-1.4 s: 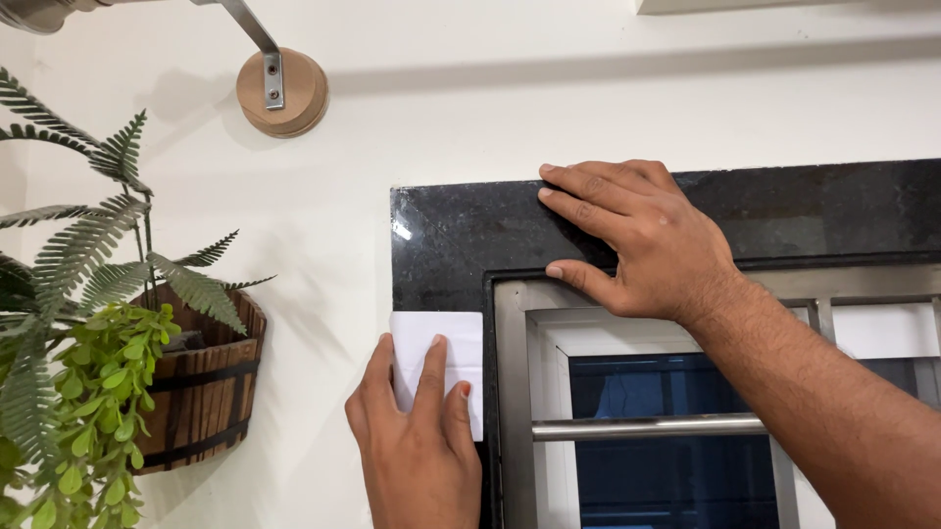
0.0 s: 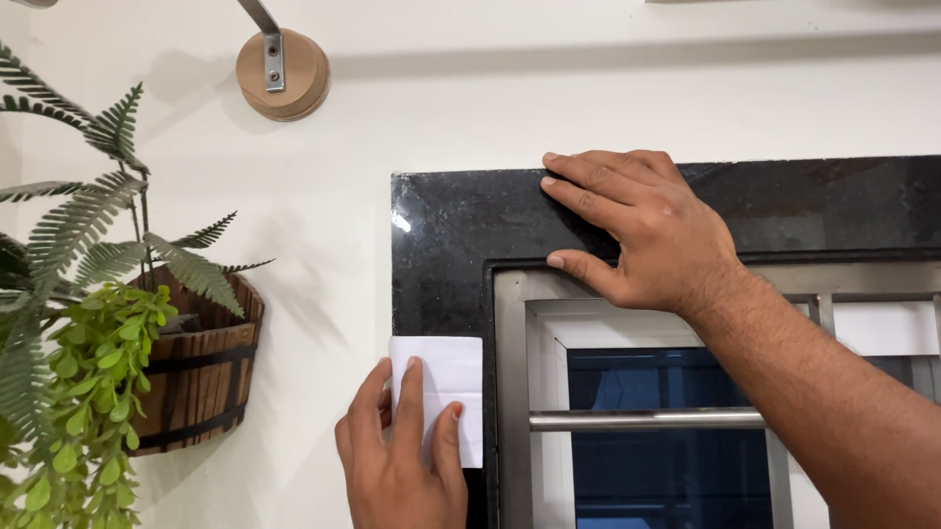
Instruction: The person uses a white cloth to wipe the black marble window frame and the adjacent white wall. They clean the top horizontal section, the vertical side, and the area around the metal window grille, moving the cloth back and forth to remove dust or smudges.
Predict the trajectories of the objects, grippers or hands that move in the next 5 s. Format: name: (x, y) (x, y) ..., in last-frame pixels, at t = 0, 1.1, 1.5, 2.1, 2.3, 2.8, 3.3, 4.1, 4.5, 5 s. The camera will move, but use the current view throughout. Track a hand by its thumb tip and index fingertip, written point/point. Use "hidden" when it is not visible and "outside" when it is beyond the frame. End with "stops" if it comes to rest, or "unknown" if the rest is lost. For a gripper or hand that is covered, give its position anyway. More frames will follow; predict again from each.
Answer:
folded white cloth: (438, 401) (441, 384) (441, 382) (437, 401) (435, 418) (436, 461) (436, 437) (439, 455) (434, 453) (441, 432)
left hand: (450, 413)/(416, 364) (445, 391)/(422, 339) (471, 392)/(431, 331) (469, 415)/(427, 356) (466, 434)/(426, 377) (464, 475)/(425, 417) (466, 451)/(421, 392) (466, 466)/(422, 409) (440, 468)/(411, 409) (425, 447)/(405, 387)

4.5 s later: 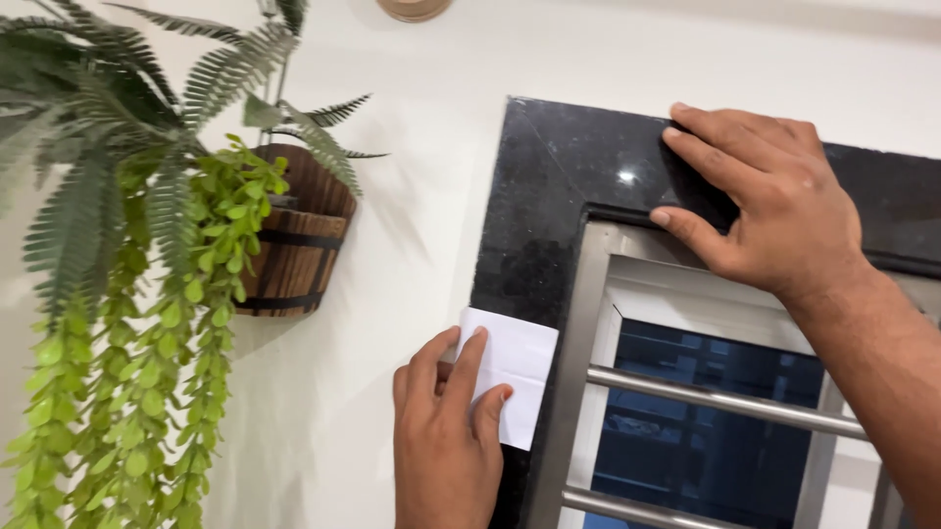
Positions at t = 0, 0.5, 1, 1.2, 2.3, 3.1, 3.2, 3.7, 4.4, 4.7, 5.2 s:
folded white cloth: (500, 378) (509, 360) (506, 363) (506, 364) (506, 381) (503, 383) (496, 403) (498, 402) (505, 388) (512, 368) (509, 376)
left hand: (504, 393)/(483, 333) (490, 371)/(481, 311) (472, 376)/(459, 319) (470, 375)/(453, 318) (519, 402)/(487, 333) (522, 407)/(481, 338) (516, 428)/(474, 363) (520, 434)/(473, 364) (522, 408)/(496, 341) (508, 383)/(499, 323) (497, 396)/(493, 332)

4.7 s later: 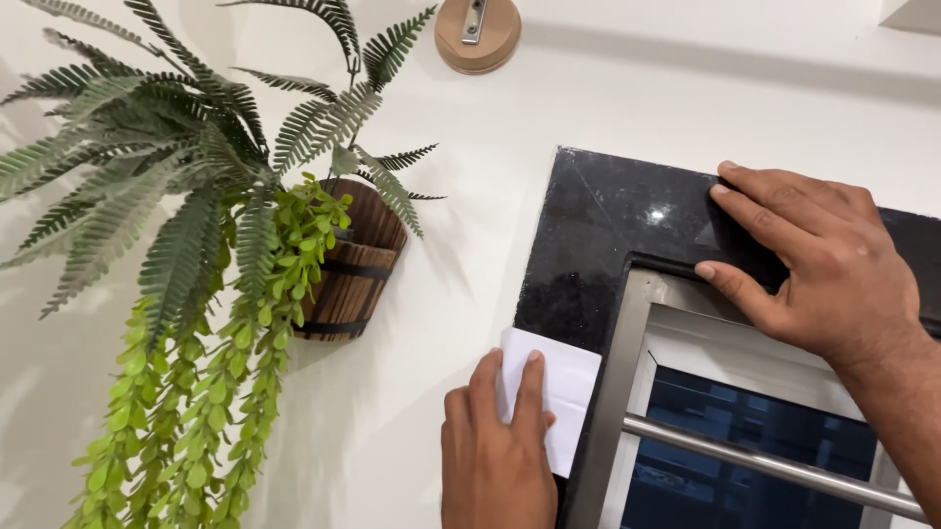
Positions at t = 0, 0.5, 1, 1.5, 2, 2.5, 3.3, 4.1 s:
folded white cloth: (544, 401) (541, 408) (528, 439) (522, 455) (534, 437) (526, 430) (522, 437) (519, 445)
left hand: (540, 415)/(534, 355) (528, 428)/(528, 363) (509, 462)/(513, 400) (508, 480)/(503, 425) (523, 465)/(517, 410) (513, 453)/(507, 405) (474, 486)/(470, 425) outside/(434, 478)
right hand: (698, 273)/(725, 200) (696, 277)/(722, 203) (688, 280)/(713, 210) (689, 276)/(717, 213) (642, 359)/(653, 309) (538, 469)/(536, 425) (501, 493)/(476, 436) (512, 527)/(467, 442)

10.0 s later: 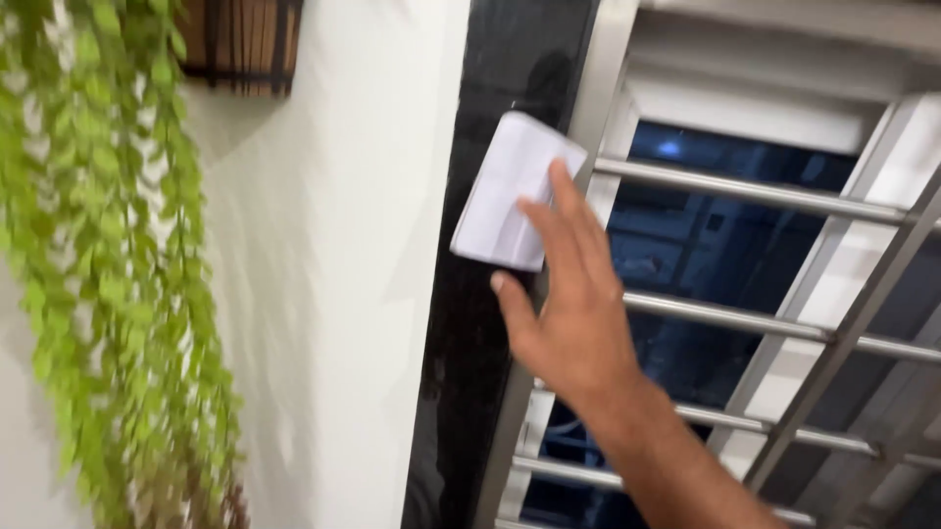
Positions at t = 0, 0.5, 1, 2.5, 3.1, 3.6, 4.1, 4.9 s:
folded white cloth: (513, 193) (518, 158) (501, 192) (455, 192) (462, 168) (455, 152) (478, 125) outside
right hand: (499, 285)/(520, 206) (500, 250)/(522, 175) (494, 255)/(506, 218) (459, 206)/(488, 173) (461, 163)/(478, 140) (468, 179)/(485, 137) (497, 170)/(513, 97) (558, 57)/outside

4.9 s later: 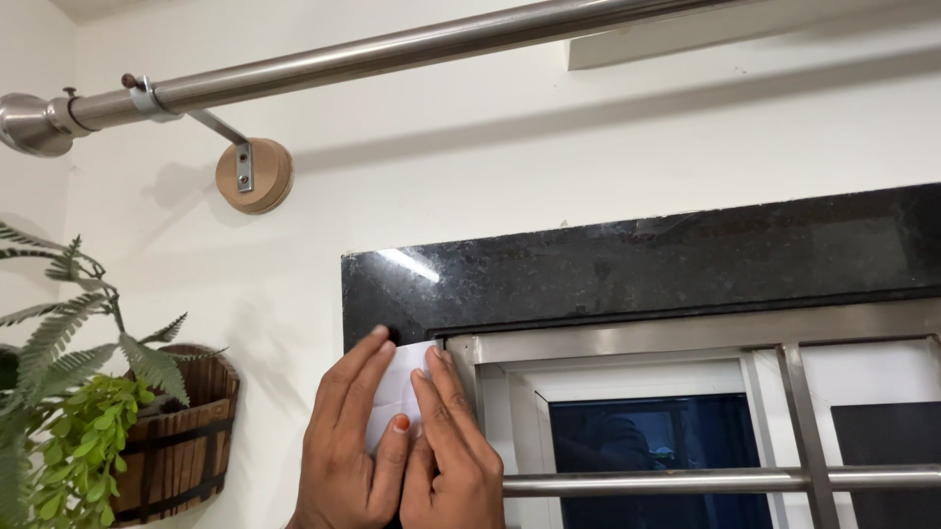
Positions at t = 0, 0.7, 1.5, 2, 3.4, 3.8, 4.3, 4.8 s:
folded white cloth: (398, 406) (400, 429) (413, 497) outside outside outside outside outside
left hand: (397, 414)/(388, 347) (399, 419)/(382, 350) (387, 410)/(392, 348) (409, 418)/(398, 365) (403, 425)/(401, 367) (403, 421)/(402, 365) (405, 422)/(404, 370) (411, 427)/(411, 374)
right hand: (431, 431)/(418, 377) (434, 442)/(421, 389) (447, 508)/(437, 459) outside/(448, 493) outside outside outside outside

